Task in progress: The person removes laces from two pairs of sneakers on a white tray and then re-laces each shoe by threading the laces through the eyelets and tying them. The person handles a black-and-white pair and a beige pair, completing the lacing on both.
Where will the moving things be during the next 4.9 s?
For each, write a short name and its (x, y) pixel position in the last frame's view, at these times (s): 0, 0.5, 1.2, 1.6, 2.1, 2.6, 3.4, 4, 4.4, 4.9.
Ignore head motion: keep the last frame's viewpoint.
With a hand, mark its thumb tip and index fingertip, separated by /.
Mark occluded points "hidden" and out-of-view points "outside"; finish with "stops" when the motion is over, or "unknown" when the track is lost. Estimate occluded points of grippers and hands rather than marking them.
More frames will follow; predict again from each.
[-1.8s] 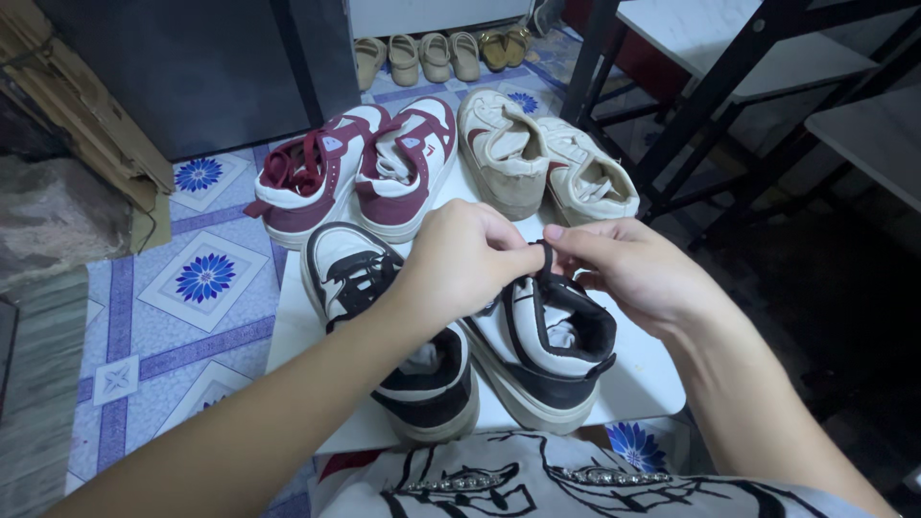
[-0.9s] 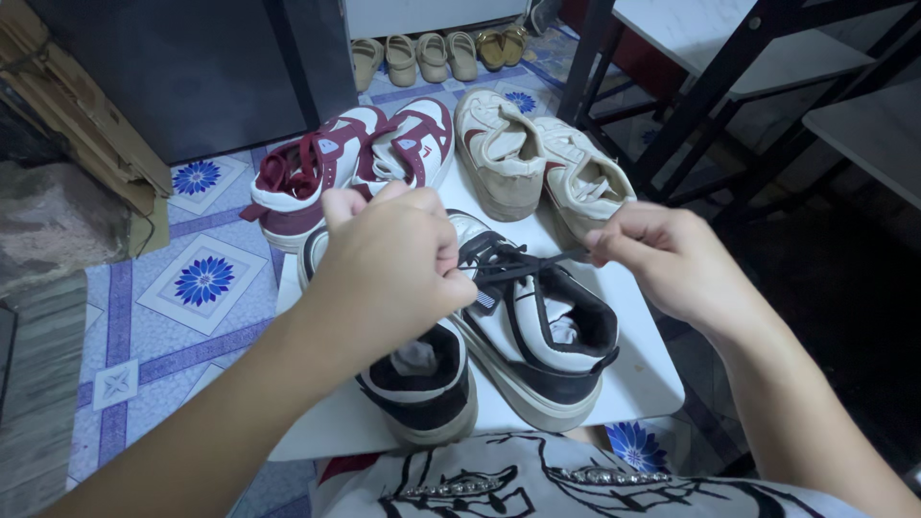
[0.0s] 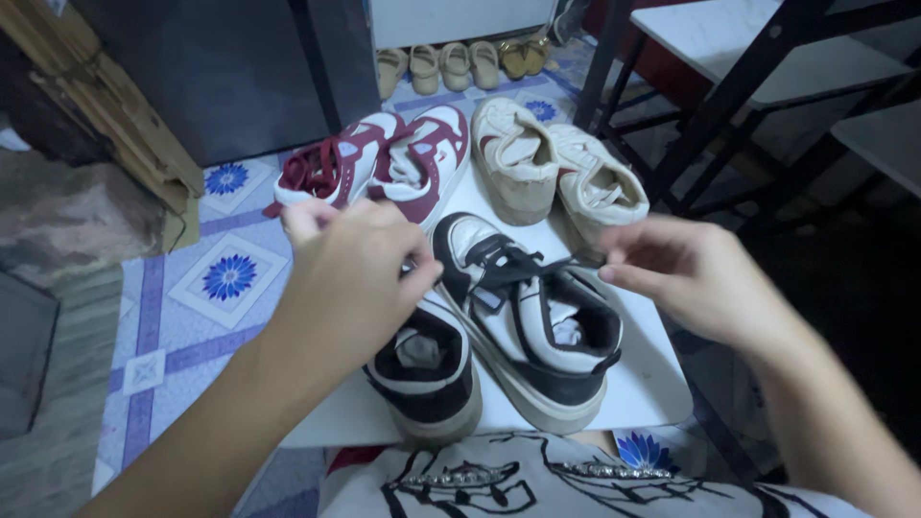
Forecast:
black-and-white sneaker: (530, 324) (514, 323) (592, 237) (286, 406) (309, 390) (291, 394) (149, 458) (149, 406) (205, 375) (208, 410)
black-and-white sneaker: (413, 360) (413, 360) (413, 360) (413, 360) (413, 360) (438, 326) (289, 336) (229, 373) (270, 374) (276, 404)
left hand: (443, 272)/(419, 279) (464, 387)/(447, 358) (486, 286)/(463, 277) (357, 371)/(247, 274) (431, 419)/(396, 400) (489, 415)/(481, 353) (245, 346)/(221, 307) (209, 384)/(202, 354) (244, 400)/(246, 392) (249, 446)/(243, 442)
right hand: (604, 270)/(593, 245) (575, 296)/(571, 285) (701, 127)/(667, 122) (389, 251)/(380, 247) (436, 285)/(439, 247) (478, 292)/(473, 285) (372, 262)/(353, 269) (352, 381)/(330, 365) (353, 392)/(326, 372) (347, 394)/(322, 376)

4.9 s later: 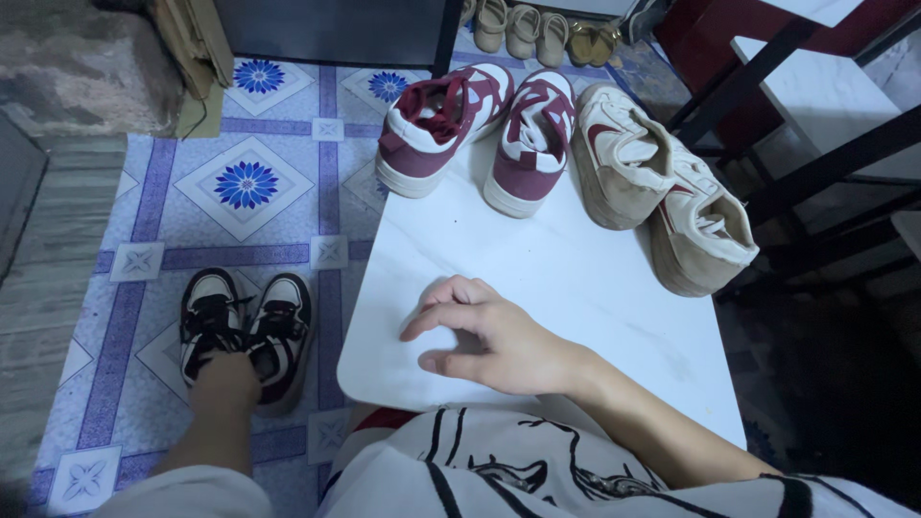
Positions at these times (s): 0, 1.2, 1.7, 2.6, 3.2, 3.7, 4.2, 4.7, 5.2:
black-and-white sneaker: (213, 328) (265, 315) stops
black-and-white sneaker: (281, 338) (518, 467) (518, 467) (518, 467) (518, 467) (518, 467) (518, 467) hidden hidden
beige sneaker with red swoosh: (622, 155) (622, 155) (633, 146) (610, 317) (661, 341) stops
beige sneaker with red swoosh: (699, 219) (699, 219) (705, 221) (668, 335) (750, 368) stops
off-white shoelace: hidden hidden hidden (646, 357) (704, 308) (836, 230) (719, 301) (720, 189) (717, 221)
left hand: (245, 375)/(236, 368) (563, 177)/(576, 126) (639, 209)/(650, 176) (602, 358)/(590, 350) (704, 326)/(686, 297) (684, 124)/(665, 181) (753, 260)/(723, 286) (579, 130)/(563, 161) (694, 218)/(675, 249)
right hand: (431, 372)/(408, 346) (642, 216)/(655, 154) (707, 283)/(719, 241) (672, 388)/(648, 335) (737, 302)/(734, 290) outside (749, 301)/(717, 252) (862, 245)/(829, 248) (763, 223)/(740, 205)

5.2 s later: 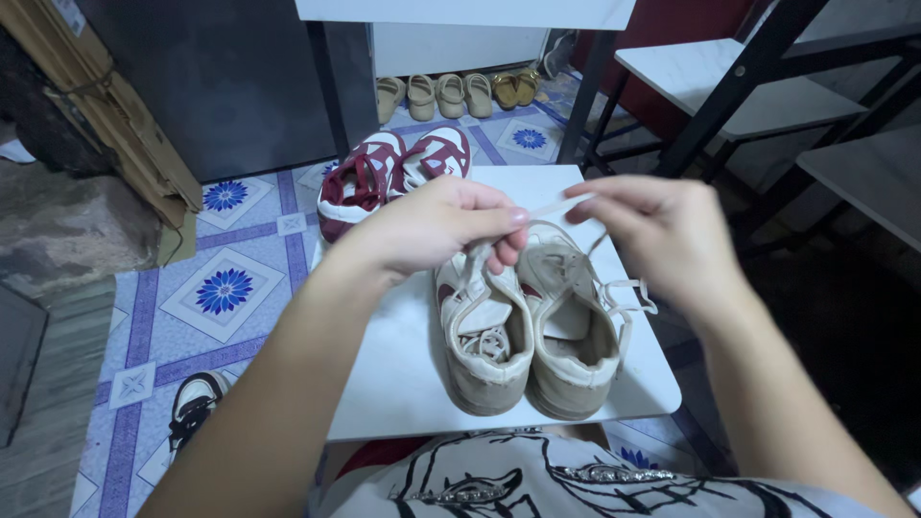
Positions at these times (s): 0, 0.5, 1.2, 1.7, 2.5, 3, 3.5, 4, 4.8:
off-white shoelace: (561, 213) (603, 200) (544, 251) (542, 258) (543, 252) (544, 248) (540, 251) (542, 249) (555, 244)
left hand: (523, 218)/(525, 246) (494, 213)/(506, 228) (535, 251)/(532, 239) (529, 262)/(524, 247) (529, 252)/(516, 259) (529, 259)/(520, 239) (530, 258)/(522, 242) (531, 256)/(535, 235) (544, 250)/(539, 231)
right hand: (592, 204)/(575, 195) (648, 206)/(648, 201) (560, 267)/(555, 256) (556, 273)/(548, 267) (554, 269)/(551, 258) (548, 267)/(554, 252) (550, 270)/(552, 255) (548, 267)/(553, 260) (570, 249)/(567, 244)

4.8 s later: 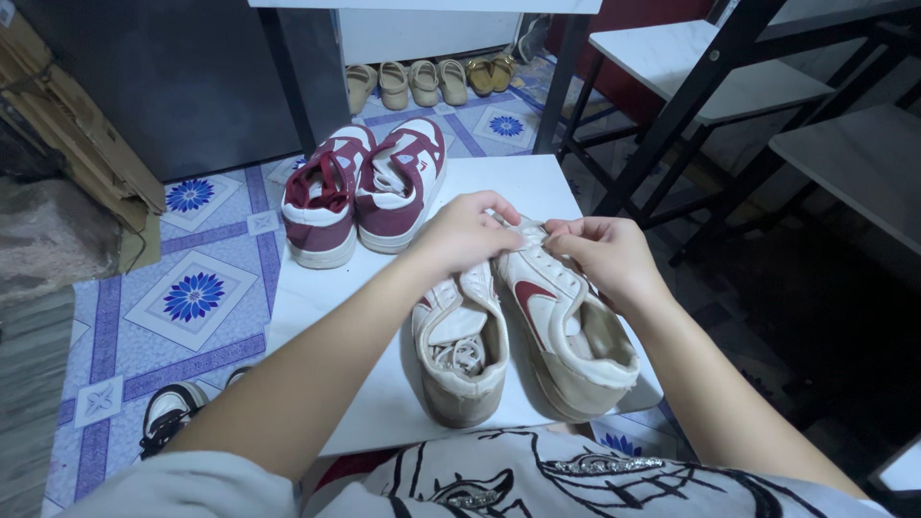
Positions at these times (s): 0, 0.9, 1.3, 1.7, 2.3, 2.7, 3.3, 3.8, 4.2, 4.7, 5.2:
beige sneaker with red swoosh: (564, 319) (535, 319) (534, 319) (534, 318) (537, 320) (535, 318) (532, 311) (527, 313) (531, 316) (546, 309) (546, 309)
off-white shoelace: (535, 237) (571, 246) (566, 247) (551, 254) (550, 252) (564, 248) (585, 255) (559, 250) (573, 250) (544, 207) (568, 215)
left hand: (525, 244)/(519, 224) (537, 272)/(511, 249) (538, 272)/(524, 248) (525, 231)/(515, 233) (543, 283)/(524, 222) (541, 277)/(515, 224) (523, 245)/(495, 215) (535, 253)/(516, 213) (534, 252)/(512, 217) (549, 157)/(553, 138) (611, 164)/(604, 144)
right hand: (551, 242)/(548, 237) (626, 232)/(610, 235) (622, 231)/(622, 237) (566, 265)/(564, 261) (556, 257)/(560, 262) (604, 246)/(604, 251) (702, 225)/(696, 234) (571, 258)/(583, 253) (620, 246)/(598, 252) (484, 316)/(477, 305) (606, 179)/(616, 136)

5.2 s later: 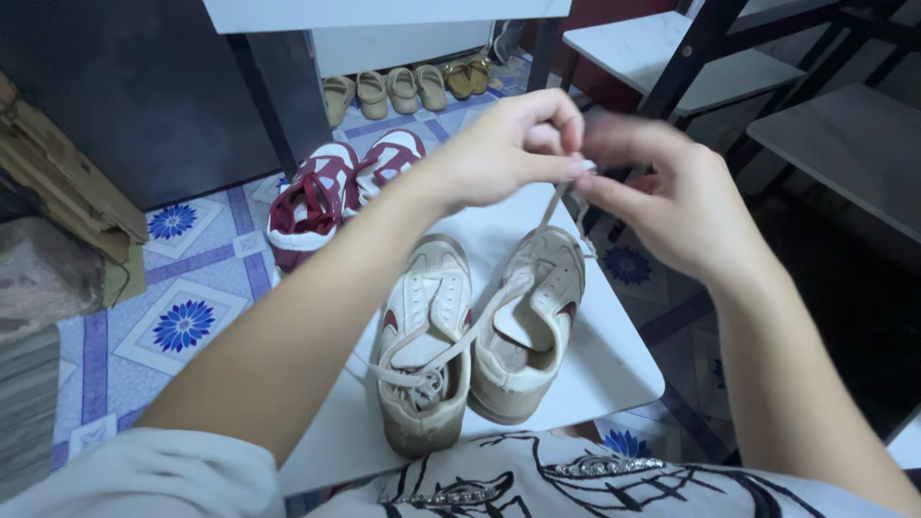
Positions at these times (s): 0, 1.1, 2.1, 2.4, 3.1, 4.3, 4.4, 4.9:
off-white shoelace: (544, 223) (564, 231) (530, 238) (528, 230) (496, 229) (514, 196) (515, 194) (522, 221)
left hand: (582, 169)/(574, 149) (563, 205)/(560, 228) (517, 206)/(522, 209) (513, 184)/(520, 193) (399, 177)/(382, 182) (481, 183)/(480, 198) (471, 190)/(470, 203) (507, 191)/(506, 204)
right hand: (577, 186)/(584, 142) (619, 243)/(612, 243) (606, 217)/(597, 233) (599, 222)/(590, 239) (610, 206)/(601, 223) (600, 197)/(591, 207) (613, 192)/(604, 201) (567, 184)/(547, 190)

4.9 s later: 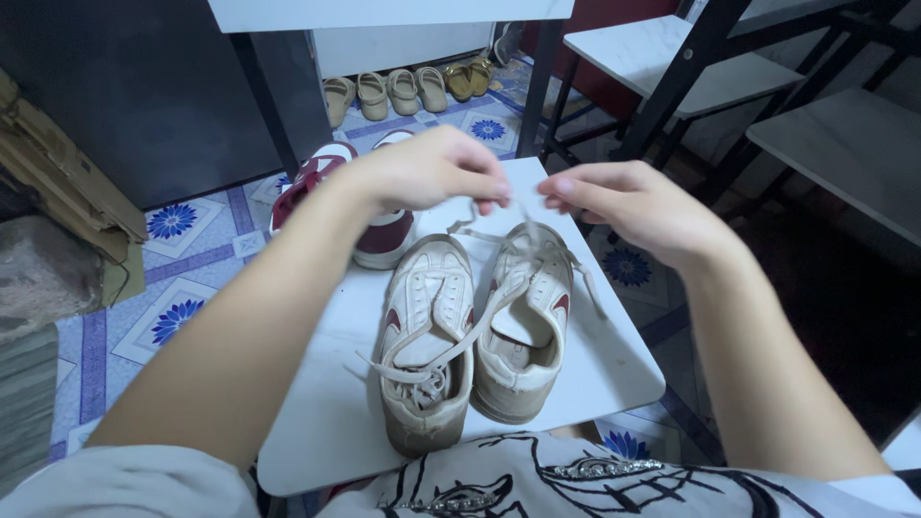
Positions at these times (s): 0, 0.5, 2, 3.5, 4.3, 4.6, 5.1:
off-white shoelace: (518, 223) (524, 224) (540, 220) (527, 246) (498, 234) (503, 227) (509, 211)
left hand: (502, 193)/(502, 205) (535, 169)/(531, 176) (545, 175)/(549, 185) (527, 226)/(524, 243) (465, 199)/(461, 216) (493, 189)/(489, 208) (485, 187)/(482, 207)
right hand: (563, 186)/(543, 191) (547, 188)/(534, 200) (515, 258)/(512, 251) (551, 215)/(539, 202) (586, 219)/(582, 236) (555, 206)/(548, 185) (548, 217)/(535, 228)

